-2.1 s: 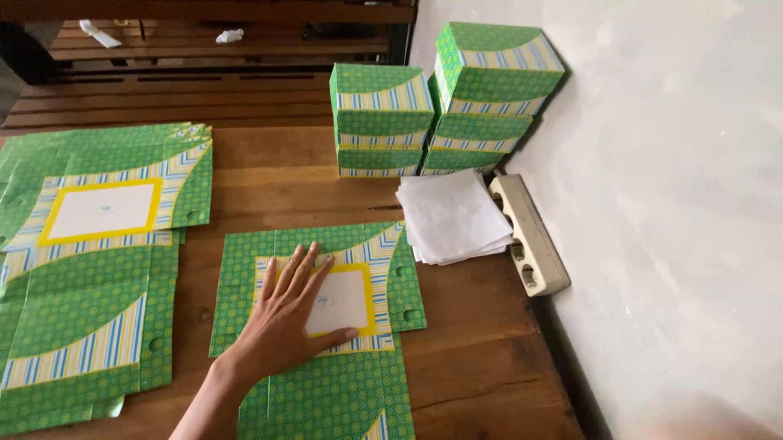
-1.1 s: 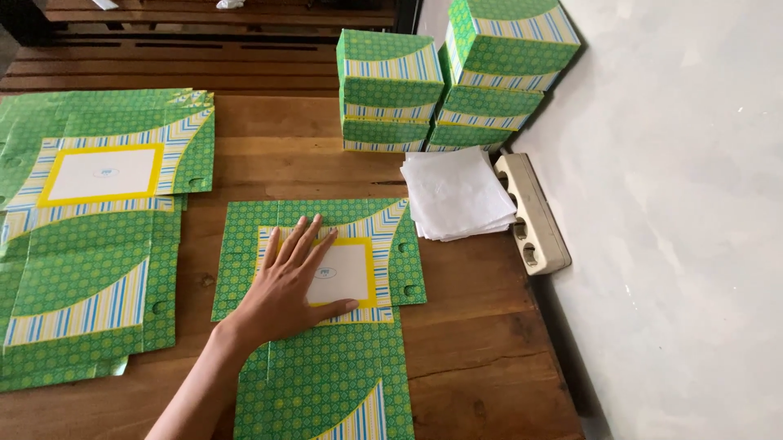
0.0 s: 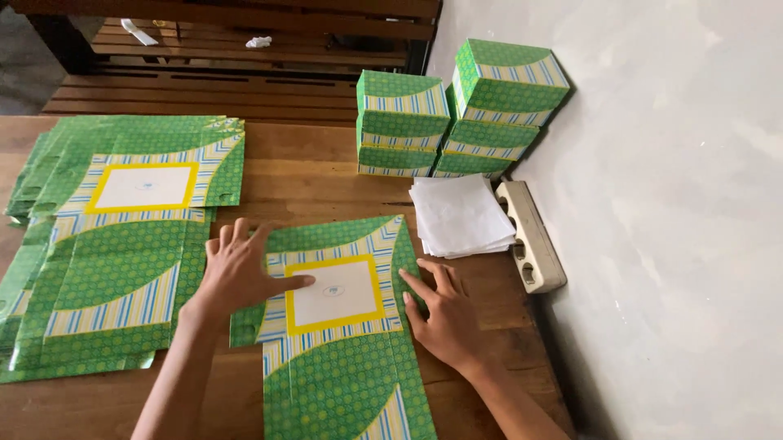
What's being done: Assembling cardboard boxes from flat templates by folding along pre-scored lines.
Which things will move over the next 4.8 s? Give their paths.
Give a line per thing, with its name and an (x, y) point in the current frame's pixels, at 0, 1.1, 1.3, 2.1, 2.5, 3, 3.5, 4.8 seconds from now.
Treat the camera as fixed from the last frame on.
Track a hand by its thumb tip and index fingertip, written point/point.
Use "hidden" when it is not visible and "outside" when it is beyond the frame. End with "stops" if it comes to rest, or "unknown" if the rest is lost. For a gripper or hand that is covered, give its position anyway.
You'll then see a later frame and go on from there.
green patterned cardboard box template: (338, 332) (325, 216) (390, 322) (344, 377) (350, 373) (360, 370) (360, 351) (354, 339)
left hand: (313, 284)/(281, 222) (337, 393)/(351, 390) outside/(364, 414) (288, 384)/(281, 319) (360, 417)/(338, 346) (360, 361)/(344, 305) (483, 364)/(471, 300) (480, 411)/(477, 323)
right hand: (407, 296)/(402, 270) (441, 270)/(422, 264) (483, 244)/(438, 258) (443, 428)/outside (403, 388)/(410, 340) (480, 370)/(501, 326) (513, 375)/(516, 346) (491, 407)/(490, 396)

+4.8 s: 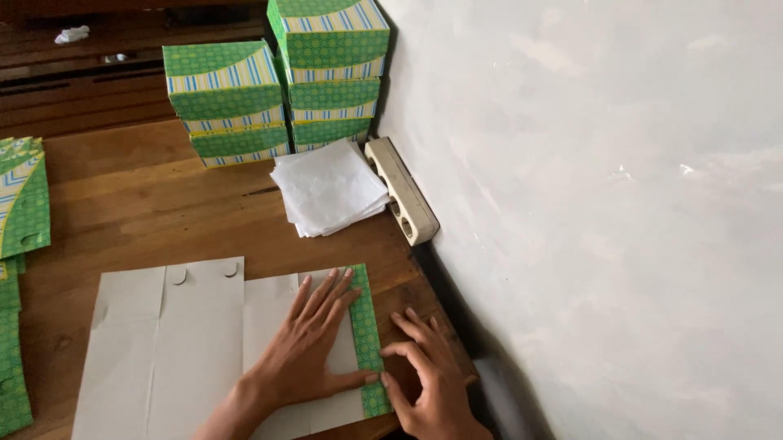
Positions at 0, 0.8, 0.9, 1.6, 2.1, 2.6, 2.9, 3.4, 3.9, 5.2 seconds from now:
green patterned cardboard box template: (230, 352) (227, 356) (229, 355) (230, 358) (229, 364) (230, 369) (231, 370) (231, 369) (236, 372) (240, 396)
left hand: (379, 376)/(359, 293) (377, 392)/(355, 310) (377, 391)/(355, 307) (370, 366)/(358, 316) (368, 374)/(357, 317) (368, 377)/(355, 288) (367, 380)/(358, 297) (368, 378)/(356, 289) (318, 339)/(304, 274) unknown
right hand: (382, 371)/(381, 360) (367, 304)/(378, 297) (366, 294)/(378, 290) (376, 362)/(378, 328) (377, 362)/(381, 329) (364, 290)/(382, 284) (362, 312)/(377, 288) (372, 345)/(378, 305) (381, 331)/(345, 319) (400, 340)/(386, 328)

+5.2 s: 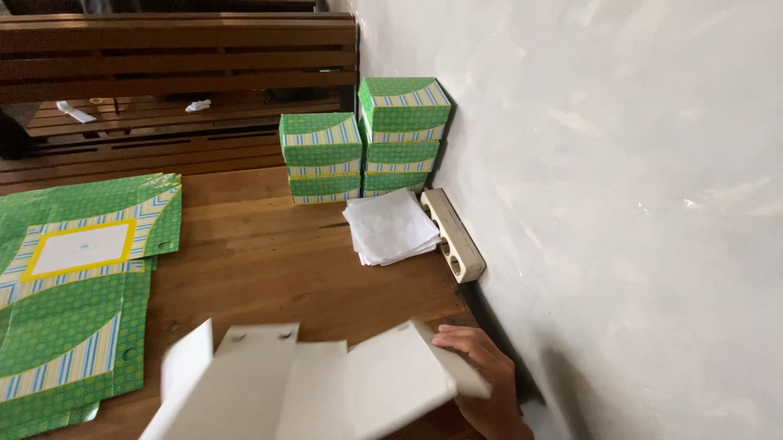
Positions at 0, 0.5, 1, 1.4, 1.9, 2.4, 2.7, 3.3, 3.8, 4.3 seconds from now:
green patterned cardboard box template: (308, 389) (280, 361) (311, 367) (315, 366) (312, 361) stops
right hand: (449, 356)/(437, 344) (449, 345)/(437, 336) (434, 354)/(430, 363) (451, 357)/(437, 352) (430, 367)/(423, 370) (428, 391)/(440, 377) (424, 361)/(440, 351) (418, 311)/(442, 323) (427, 386)/(434, 349) (424, 374)/(434, 339)

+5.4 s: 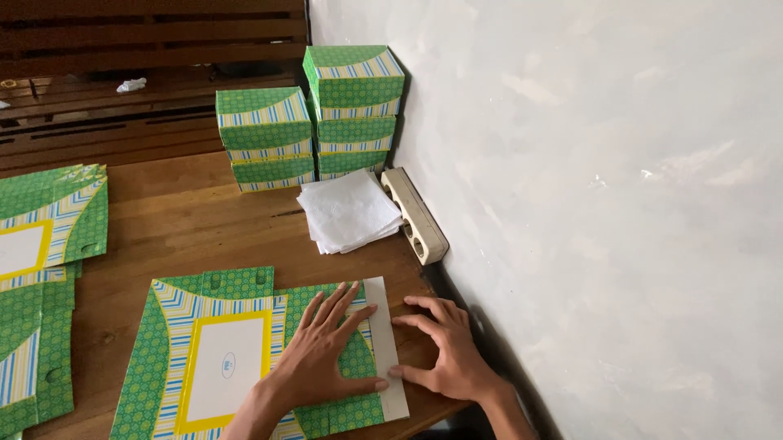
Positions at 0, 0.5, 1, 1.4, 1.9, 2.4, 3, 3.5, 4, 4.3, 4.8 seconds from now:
green patterned cardboard box template: (266, 358) (266, 357) (266, 359) (264, 365) (280, 360) (192, 308) (255, 310) (261, 314) (253, 323) stops
left hand: (388, 385)/(379, 304) (388, 385)/(380, 304) (383, 368)/(365, 285) (323, 407)/(307, 328) outside/(210, 438) (26, 341)/(30, 299) (296, 217)/(274, 211) (328, 369)/(294, 331) (323, 392)/(289, 347) (338, 399)/(288, 345) (338, 402)/(299, 350)
right hand: (390, 371)/(392, 323) (386, 330)/(395, 312) (394, 333)/(383, 304) (421, 338)/(394, 340) (391, 345)/(395, 317) (375, 351)/(386, 332) (305, 416)/(337, 374) (326, 420)/(326, 396) (352, 398)/(340, 393) (343, 400)/(332, 380) (335, 380)/(341, 355)

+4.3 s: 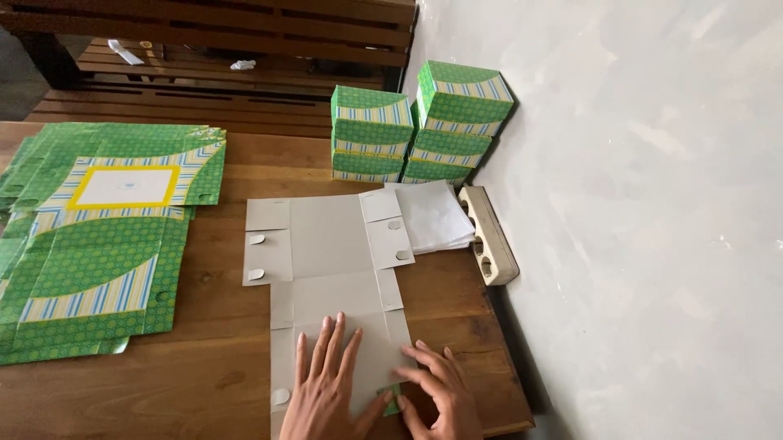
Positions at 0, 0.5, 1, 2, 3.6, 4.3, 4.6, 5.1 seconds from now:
right hand: (400, 393)/(392, 372) (395, 373)/(403, 351) (399, 398)/(397, 356) (394, 380)/(396, 359) (393, 393)/(354, 352) (338, 399)/(345, 347) (333, 400)/(346, 346) (319, 412)/(345, 347)

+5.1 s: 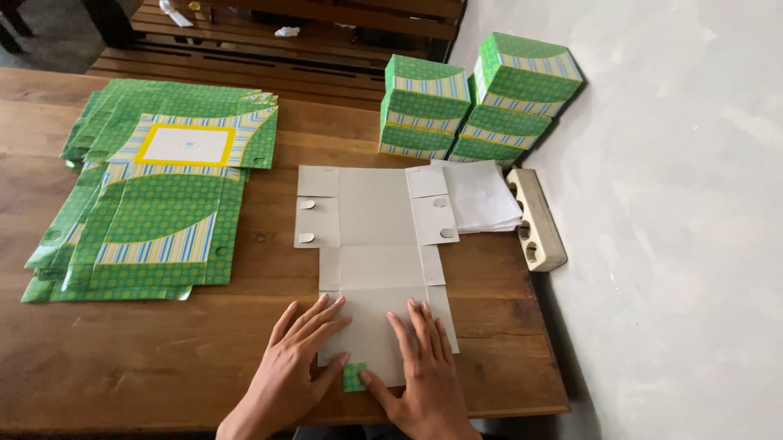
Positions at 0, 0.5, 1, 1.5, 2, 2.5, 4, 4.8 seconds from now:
left hand: (346, 355)/(353, 323) (358, 405)/(357, 321) (349, 369)/(351, 318) (354, 381)/(353, 316) (351, 377)/(364, 341) (320, 390)/(331, 371) (446, 398)/(422, 343) (443, 396)/(419, 343)
right hand: (363, 370)/(389, 313) (363, 371)/(391, 312) (362, 367)/(391, 312) (363, 366)/(392, 311) (373, 367)/(391, 314) (480, 377)/(435, 375) (443, 346)/(438, 337) (429, 323)/(440, 310)

